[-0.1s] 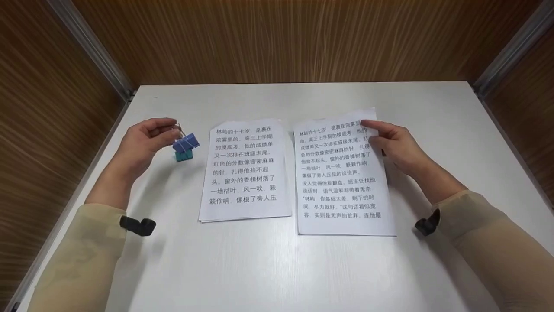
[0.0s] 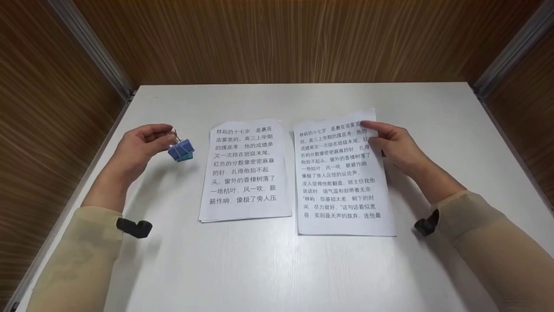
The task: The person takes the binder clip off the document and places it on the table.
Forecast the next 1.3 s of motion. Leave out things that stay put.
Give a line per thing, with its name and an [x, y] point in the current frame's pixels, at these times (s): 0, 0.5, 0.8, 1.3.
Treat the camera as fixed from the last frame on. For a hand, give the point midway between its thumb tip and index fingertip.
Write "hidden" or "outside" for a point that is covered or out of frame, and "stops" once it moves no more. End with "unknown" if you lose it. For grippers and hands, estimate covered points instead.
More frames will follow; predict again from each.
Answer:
blue binder clip: [180, 149] [172, 168] stops
left hand: [180, 132] [172, 149] stops

